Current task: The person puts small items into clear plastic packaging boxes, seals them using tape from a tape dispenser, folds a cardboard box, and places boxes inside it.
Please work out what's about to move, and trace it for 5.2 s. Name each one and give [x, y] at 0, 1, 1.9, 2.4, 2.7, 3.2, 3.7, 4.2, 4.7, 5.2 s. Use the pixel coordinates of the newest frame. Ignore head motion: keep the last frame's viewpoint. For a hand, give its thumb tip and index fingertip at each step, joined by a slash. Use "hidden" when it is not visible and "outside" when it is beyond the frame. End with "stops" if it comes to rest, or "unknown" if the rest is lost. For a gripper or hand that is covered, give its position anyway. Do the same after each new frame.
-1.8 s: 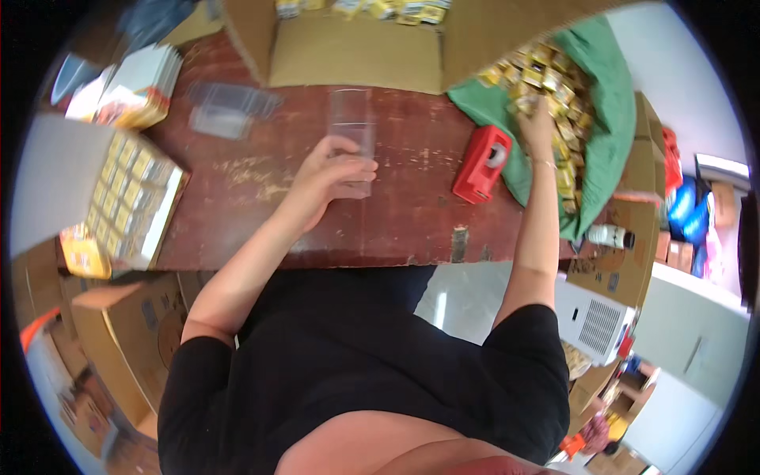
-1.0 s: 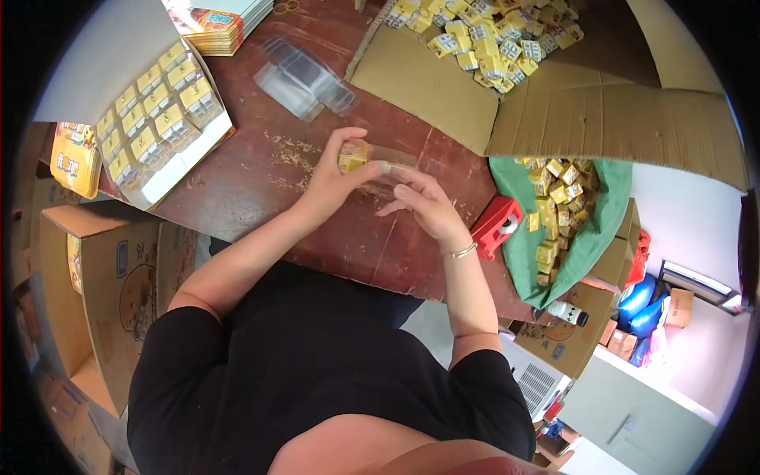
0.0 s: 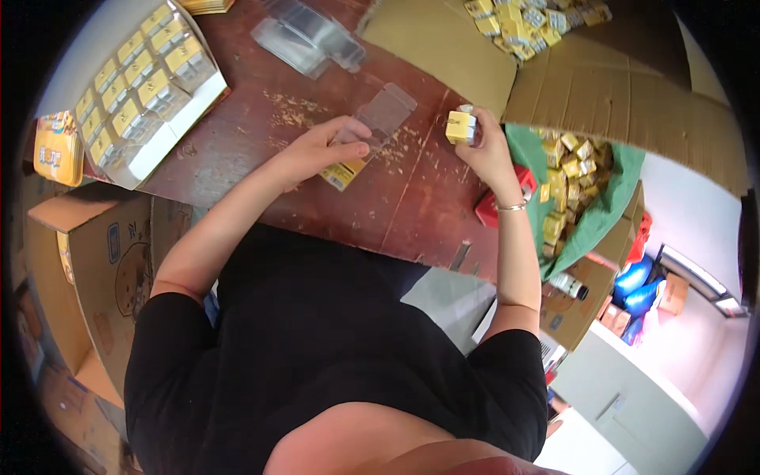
clear plastic packaging box: [360, 148] [399, 187] [434, 205] [449, 212] [477, 222] [471, 202] [462, 219] [477, 218] [459, 185] [461, 173]
small yellow carton: [341, 173] hidden [425, 213] hidden hidden hidden [442, 228] [443, 213] [445, 197] [447, 189]
yellow keypad cube keychain: [462, 127] [399, 186] [435, 201] [448, 211] [477, 222] [472, 203] [468, 212] [479, 219] [464, 179] [466, 167]
left hand: [365, 149]/[370, 138] [402, 199]/[409, 159] [438, 202]/[451, 191] [435, 221]/[461, 207] [459, 227]/[481, 215] [451, 205]/[478, 192] [449, 229]/[463, 208] [459, 222]/[486, 211] [457, 196]/[468, 169] [460, 181]/[461, 156]
right hand: [458, 142]/[463, 110] [407, 189]/[406, 192] [400, 209]/[445, 179] [455, 227]/[475, 213] [497, 217]/[494, 215] [475, 235]/[470, 231] [462, 216]/[462, 220] [484, 225]/[482, 225] [479, 225]/[478, 225] [441, 195]/[437, 197]

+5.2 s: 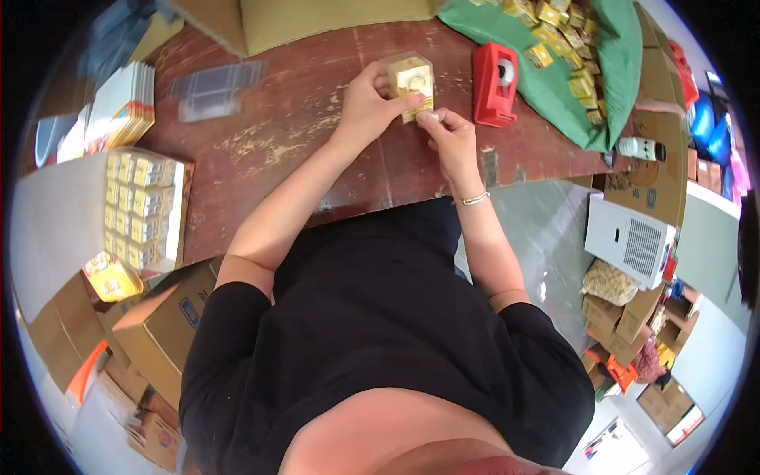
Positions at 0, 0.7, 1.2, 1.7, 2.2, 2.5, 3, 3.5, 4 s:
clear plastic packaging box: [411, 87] [237, 181] [160, 199] [153, 192] [160, 179] stops
small yellow carton: [414, 110] [256, 193] hidden hidden hidden hidden hidden hidden hidden
yellow keypad cube keychain: [411, 78] [225, 171] [160, 197] [152, 191] [159, 178] stops
clear plastic packaging box: hidden [183, 106] [202, 89] [218, 89] [206, 94] [234, 111] [303, 87] [341, 134] [368, 136]
left hand: [419, 95]/[406, 72] [220, 178]/[218, 157] [177, 192]/[151, 192] [171, 187]/[150, 190] [178, 180]/[158, 175] [238, 109]/[229, 99] [306, 90]/[273, 67] [344, 113]/[338, 92] [367, 115]/[375, 98]
right hand: [419, 119]/[418, 123] [264, 184]/[221, 142] [234, 105]/[238, 62] [244, 95]/[255, 65] [253, 82]/[254, 84] [284, 91]/[286, 80] [325, 84]/[320, 74] [349, 131]/[346, 103] [365, 147]/[367, 113]

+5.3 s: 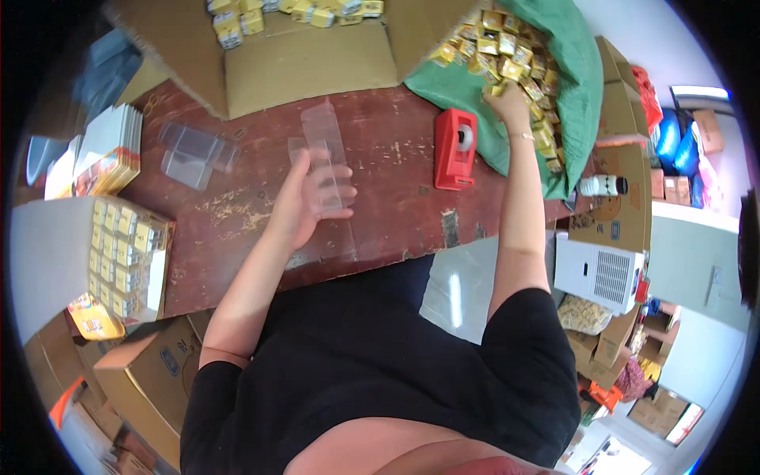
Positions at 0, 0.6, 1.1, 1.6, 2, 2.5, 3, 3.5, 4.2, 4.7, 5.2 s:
clear plastic packaging box: [323, 166] [299, 187] [270, 188] [263, 194] [256, 200] [266, 195] [263, 211] [263, 210] [256, 215] [264, 213] [282, 206]
small yellow carton: [495, 90] [293, 147] [256, 195] [261, 225] [259, 231] [267, 226] [265, 244] [266, 243] [257, 248] [266, 245] [279, 240]
yellow keypad cube keychain: hidden hidden hidden hidden outside [302, 140] [329, 169] [339, 166] [339, 174] [336, 195] [327, 158]
left hand: [322, 161]/[333, 155] [299, 195]/[287, 177] [277, 191]/[243, 169] [249, 209]/[257, 191] [239, 206]/[256, 186] [270, 202]/[274, 182] [263, 217]/[269, 198] [264, 217]/[266, 199] [253, 221]/[259, 201] [263, 219]/[268, 200] [285, 219]/[282, 199]
right hand: [475, 97]/[496, 96] [304, 153]/[284, 122] [282, 178]/[271, 172] outside [279, 13]/outside [320, 147]/[292, 129] [342, 178]/[316, 161] [351, 173]/[333, 152] [350, 194]/[336, 152] [346, 208]/[324, 182] [350, 171]/[327, 139]

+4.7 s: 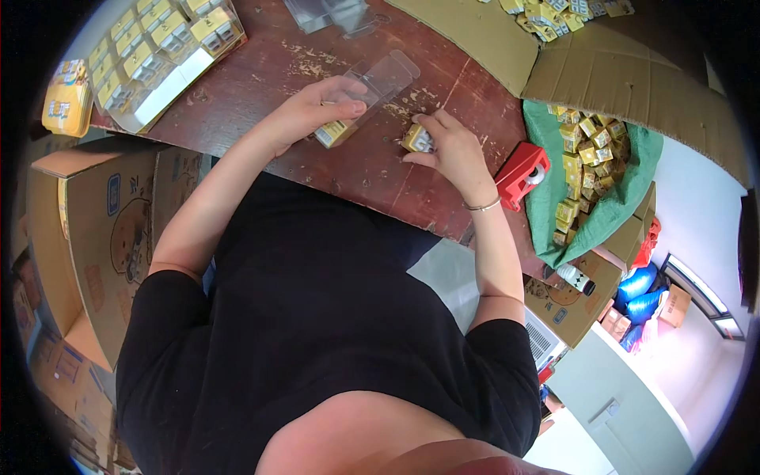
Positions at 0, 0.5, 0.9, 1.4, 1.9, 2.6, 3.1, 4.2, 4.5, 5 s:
clear plastic packaging box: [357, 102] [378, 109] [402, 128] [401, 135] [440, 164] [468, 193] [489, 201] [483, 186] [488, 199] [488, 205]
small yellow carton: [332, 131] [348, 136] [382, 146] [404, 160] [426, 175] hidden hidden hidden hidden hidden
yellow keypad cube keychain: [418, 139] [464, 111] [422, 125] [400, 135] [441, 159] [471, 191] [491, 202] [485, 186] [491, 199] [491, 205]
left hand: [362, 107]/[364, 94] [376, 123]/[378, 104] [408, 150]/[413, 111] [403, 146]/[416, 113] [437, 156]/[456, 143] [453, 201]/[481, 205] [469, 206]/[493, 193] [465, 185]/[490, 173] [472, 212]/[487, 188] [468, 211]/[494, 194]
right hand: [416, 155]/[418, 121] [472, 136]/[477, 98] [449, 135]/[443, 100] [402, 135]/[400, 145] [401, 169]/[450, 141] [445, 197]/[488, 187] [506, 207]/[503, 209] [476, 194]/[471, 194] [507, 211]/[503, 211] [490, 214]/[487, 213]

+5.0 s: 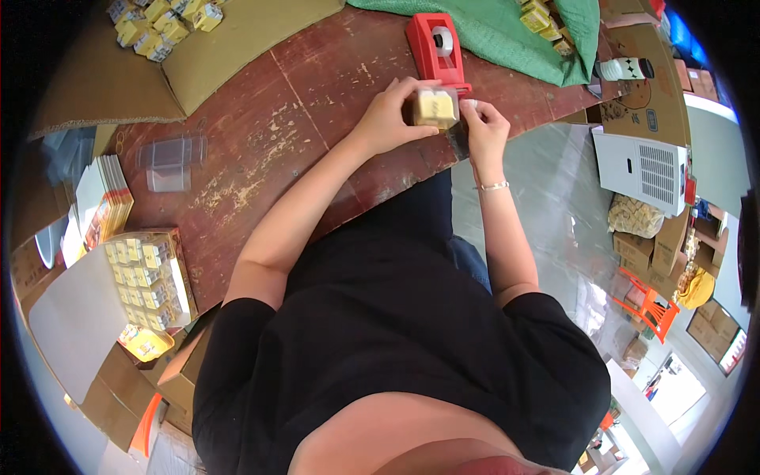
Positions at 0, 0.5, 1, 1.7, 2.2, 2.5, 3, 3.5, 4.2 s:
clear plastic packaging box: [435, 108] [352, 88] [220, 254] [162, 278] stops
small yellow carton: hidden [377, 106] [247, 246] hidden hidden hidden hidden hidden hidden
yellow keypad cube keychain: [436, 107] [347, 82] [206, 251] [175, 270] [160, 280] stops
clear plastic packaging box: hidden hidden [149, 201] [165, 160] [180, 153] [204, 183] [215, 157] [260, 127] [305, 157]
flat clear plastic box blank: hidden hidden hidden hidden hidden [189, 142] [195, 177] [213, 176] [213, 176]
left hand: [433, 129]/[433, 91] [365, 93]/[343, 78] [231, 239]/[212, 219] [178, 254]/[149, 244] [180, 231]/[143, 228] [193, 174]/[184, 174] [190, 137]/[186, 131] [277, 137]/[249, 114] [297, 138]/[297, 119]
right hand: [464, 103]/[463, 105] [381, 112]/[382, 103] [244, 246]/[191, 229] [193, 176]/[184, 145] [191, 159]/[197, 137] [218, 181]/[208, 155] [230, 171]/[219, 116] [277, 129]/[271, 99] [315, 164]/[312, 142]

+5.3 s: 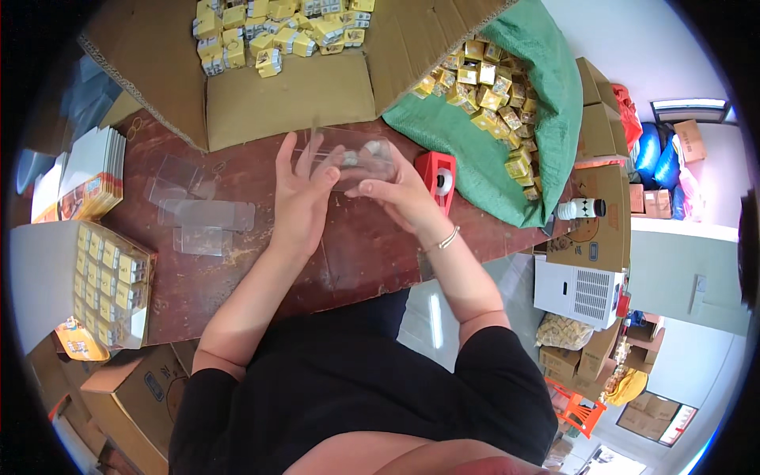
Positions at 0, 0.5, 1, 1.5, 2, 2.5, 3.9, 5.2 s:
clear plastic packaging box: [354, 162] [290, 195] [285, 213] [284, 235] [270, 224] [242, 216] [243, 240] [299, 254]
small yellow carton: hidden [478, 77] [375, 190] [350, 189] [295, 212] [260, 201] [246, 253] hidden
yellow keypad cube keychain: hidden hidden hidden hidden hidden hidden [321, 204] [298, 255]
left hand: [334, 172]/[302, 129] [294, 221]/[277, 183] [295, 230]/[281, 185] [288, 240]/[273, 200] [286, 239]/[257, 198] [250, 222]/[220, 200] [235, 232]/[246, 204] [296, 262]/[289, 221]
right hand: [362, 183]/[358, 148] [470, 79]/[482, 70] [370, 195]/[381, 166] [351, 204]/[346, 170] [310, 226]/[301, 197] [270, 212]/[261, 190] [319, 212]/[317, 182] [311, 255]/[316, 256]

